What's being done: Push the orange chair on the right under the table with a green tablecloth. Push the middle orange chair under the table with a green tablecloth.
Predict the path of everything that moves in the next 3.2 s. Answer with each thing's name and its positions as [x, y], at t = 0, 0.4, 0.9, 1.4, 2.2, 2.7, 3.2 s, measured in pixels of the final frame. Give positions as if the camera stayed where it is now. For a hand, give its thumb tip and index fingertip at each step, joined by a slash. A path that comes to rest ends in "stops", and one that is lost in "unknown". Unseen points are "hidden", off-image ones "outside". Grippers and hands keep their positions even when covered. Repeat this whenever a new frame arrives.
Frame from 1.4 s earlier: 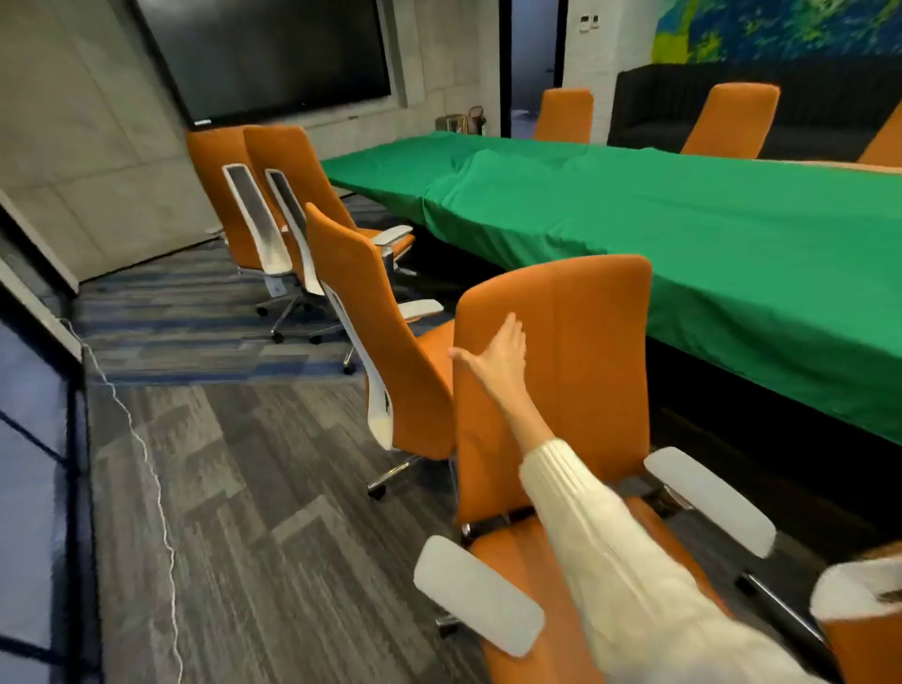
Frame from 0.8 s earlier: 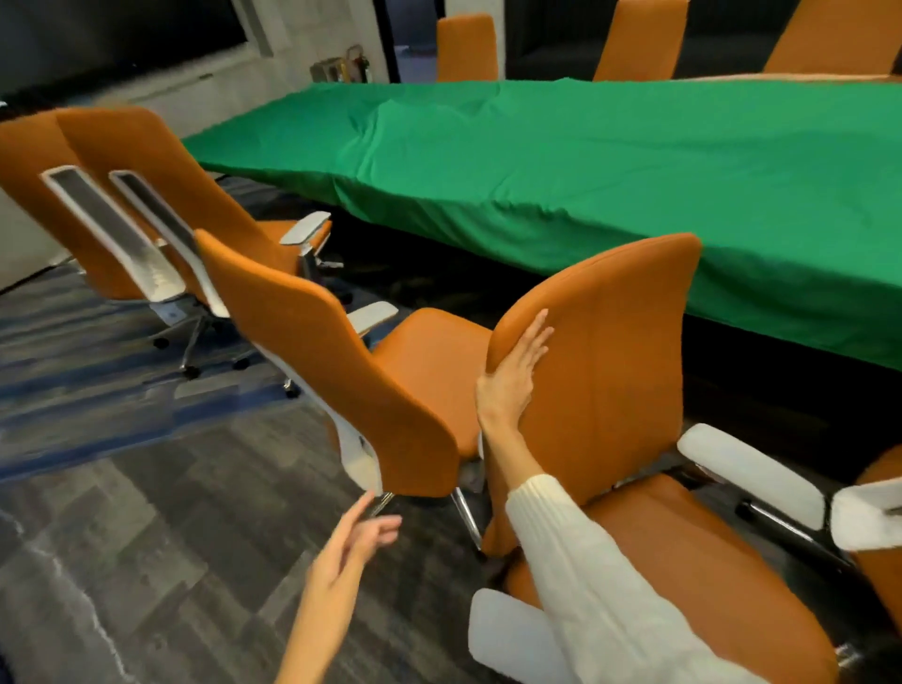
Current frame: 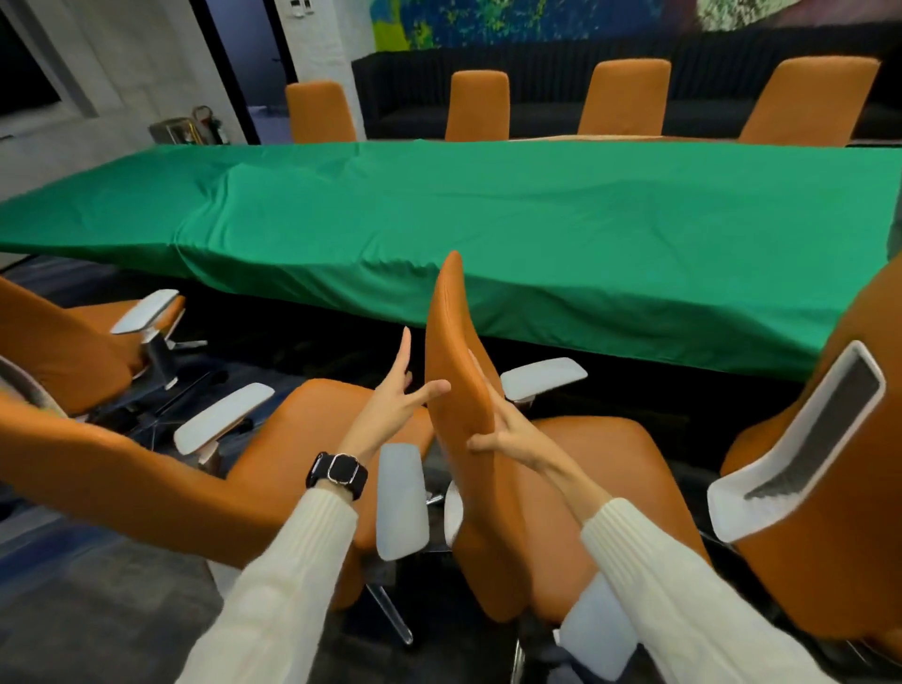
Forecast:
orange office chair: [489, 458] [537, 395] [557, 353] [549, 341] stops
orange office chair: [211, 496] [211, 496] [211, 496] [211, 496] [211, 496] [216, 504] [276, 466]
left hand: [454, 380]/[406, 325] [502, 297]/[466, 232] [559, 260]/[535, 228] [541, 245]/[518, 217] unknown
right hand: [466, 444]/[466, 361] [587, 355]/[573, 319] [653, 280]/[649, 246] [634, 269]/[625, 237] [573, 348]/[575, 325] [157, 503]/[158, 426] [190, 444]/[217, 404]

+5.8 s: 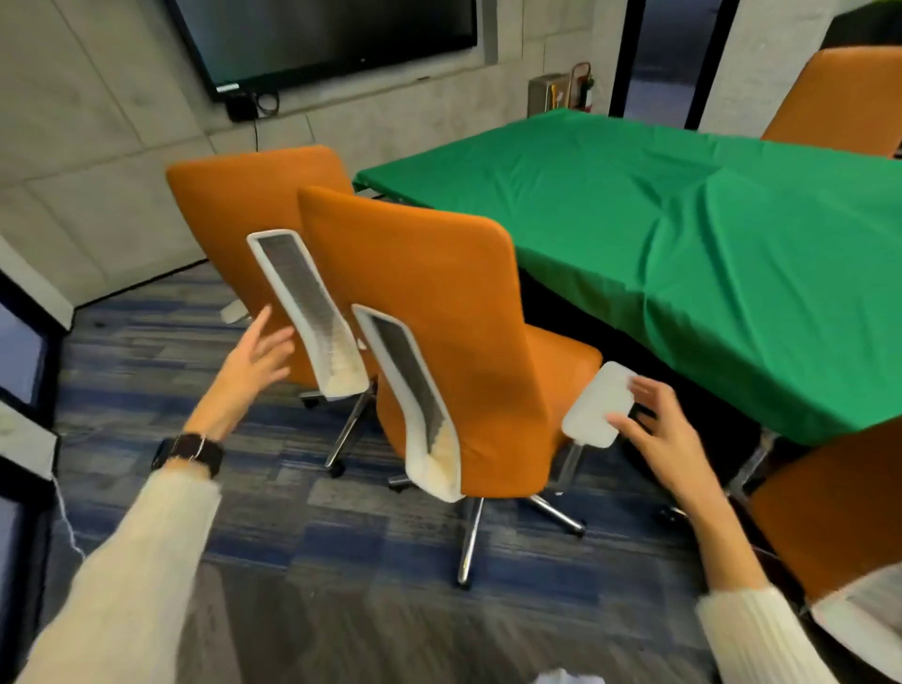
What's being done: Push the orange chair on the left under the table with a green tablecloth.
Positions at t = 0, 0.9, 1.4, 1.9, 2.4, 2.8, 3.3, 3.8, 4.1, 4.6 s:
orange office chair: [444, 346] [477, 304] [532, 283] [589, 263] [540, 285] stops
orange office chair: [271, 261] [271, 261] [271, 261] [271, 261] [271, 261] [271, 261] [355, 285] [349, 263] [367, 244] [395, 217]

